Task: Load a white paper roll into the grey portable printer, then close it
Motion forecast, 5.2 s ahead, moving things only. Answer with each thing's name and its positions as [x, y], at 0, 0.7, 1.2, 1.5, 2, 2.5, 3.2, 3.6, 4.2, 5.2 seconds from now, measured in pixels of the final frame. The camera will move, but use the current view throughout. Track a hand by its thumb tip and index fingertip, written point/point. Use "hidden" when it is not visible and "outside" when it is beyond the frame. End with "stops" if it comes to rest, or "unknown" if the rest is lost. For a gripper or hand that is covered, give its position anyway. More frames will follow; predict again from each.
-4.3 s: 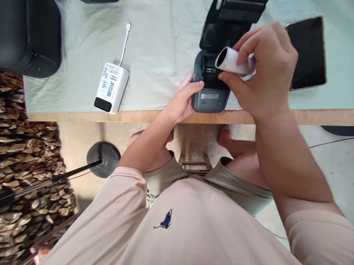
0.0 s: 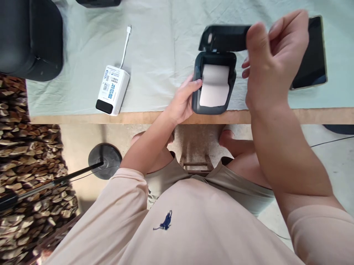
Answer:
grey portable printer: [214, 79] [213, 83] [207, 77] [208, 76] [209, 76] [209, 76] [209, 77] [210, 80] [208, 77] [213, 79]
white paper roll with narrow core: [273, 58] [273, 58] [273, 58] [273, 58] [273, 58] [272, 58] [311, 16] [219, 72] [206, 76] [215, 83]
white paper roll with wide black core: [215, 79] [217, 87] [250, 81] [249, 89] [243, 89] stops
left hand: [199, 76]/[209, 73] [203, 82]/[208, 79] [197, 74]/[206, 81] [193, 71]/[208, 76] [193, 72]/[210, 75] [198, 71]/[209, 73] [196, 72]/[206, 73] [205, 78]/[208, 73] [199, 71]/[205, 77] [210, 101]/[206, 76]

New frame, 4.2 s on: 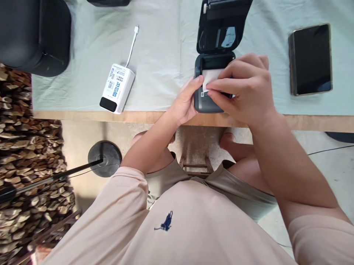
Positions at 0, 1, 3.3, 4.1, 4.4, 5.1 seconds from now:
grey portable printer: [213, 79] [219, 82] stops
white paper roll with narrow core: [213, 79] [220, 85] [223, 82] [302, 35] [311, 48] [301, 64]
left hand: [205, 73]/[211, 80] [214, 104]/[211, 78] [211, 84]/[215, 82] [207, 77]/[215, 80] stops
right hand: [208, 86]/[208, 92] [257, 52]/[265, 6] [241, 50]/[242, 65] [297, 45]/[299, 18] [286, 56]/[298, 42] [278, 83]/[287, 40]

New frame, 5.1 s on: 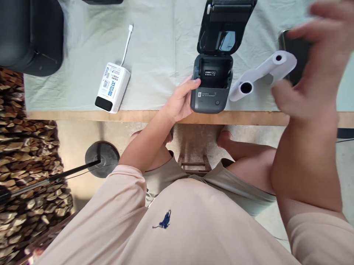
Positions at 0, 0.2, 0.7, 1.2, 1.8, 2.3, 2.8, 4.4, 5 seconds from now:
white paper roll with wide black core: [242, 90] [242, 90] [258, 69] [257, 59] [248, 69] [223, 74] [213, 78] [213, 100] [212, 100]
left hand: [201, 75]/[209, 81] [202, 75]/[208, 80] [202, 74]/[207, 81] [202, 74]/[207, 80] [202, 74]/[209, 80] [211, 82]/[210, 79] [206, 79]/[208, 80] [212, 88]/[207, 68] [189, 77]/[204, 70]
right hand: [269, 80]/[276, 38] [238, 97]/[231, 79] [248, 79]/[258, 67] [250, 70]/[272, 56] [231, 84]/[254, 70] [228, 72]/[226, 82] [218, 78]/[218, 81] [214, 83]/[220, 52] [221, 75]/[220, 49]

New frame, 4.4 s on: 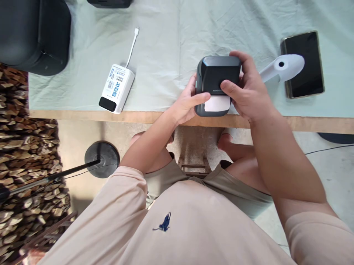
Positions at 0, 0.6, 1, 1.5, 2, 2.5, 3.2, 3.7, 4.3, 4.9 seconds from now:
white paper roll with narrow core: [280, 68] [280, 68] [280, 68] [280, 68] [280, 68] [280, 68] [280, 68] [277, 68] [335, 28] [226, 78]
white paper roll with wide black core: [217, 103] [216, 103] [211, 102] [221, 86] [221, 90] [295, 58] [246, 87] stops
left hand: [216, 92]/[211, 72] [193, 80]/[208, 73] [190, 83]/[210, 63] [212, 83]/[212, 79] [211, 84]/[213, 74] [199, 77]/[214, 78] [200, 74]/[214, 74] [200, 75]/[216, 76] [204, 76]/[216, 76] [212, 81]/[215, 75]
right hand: [218, 87]/[224, 57] [225, 79]/[224, 54] [219, 99]/[226, 50] [284, 19]/[239, 48] [214, 92]/[214, 85] [288, 57]/[273, 49] [233, 100]/[241, 75] [256, 83]/[288, 53] [324, 38]/[316, 6] [229, 88]/[222, 79]

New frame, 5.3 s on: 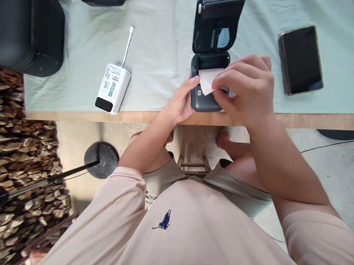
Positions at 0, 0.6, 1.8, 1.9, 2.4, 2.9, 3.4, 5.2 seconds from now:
grey portable printer: [210, 79] [213, 82] [215, 87] [213, 87] [214, 87] [212, 83] [215, 83] [212, 81]
white paper roll with narrow core: [210, 79] [214, 85] [211, 109] [210, 109] [211, 107] [209, 99] [215, 84] hidden
left hand: [200, 72]/[209, 73] [211, 96]/[206, 70] [208, 87]/[208, 74] [208, 85]/[209, 75] [203, 83]/[210, 75] [190, 77]/[209, 65] [206, 81]/[209, 78] [201, 77]/[214, 79]
right hand: [214, 84]/[214, 92] [243, 64]/[247, 47] [215, 95]/[219, 57] [214, 97]/[216, 60] [214, 95]/[222, 58] [220, 102]/[226, 53] [290, 10]/[257, 54] unknown

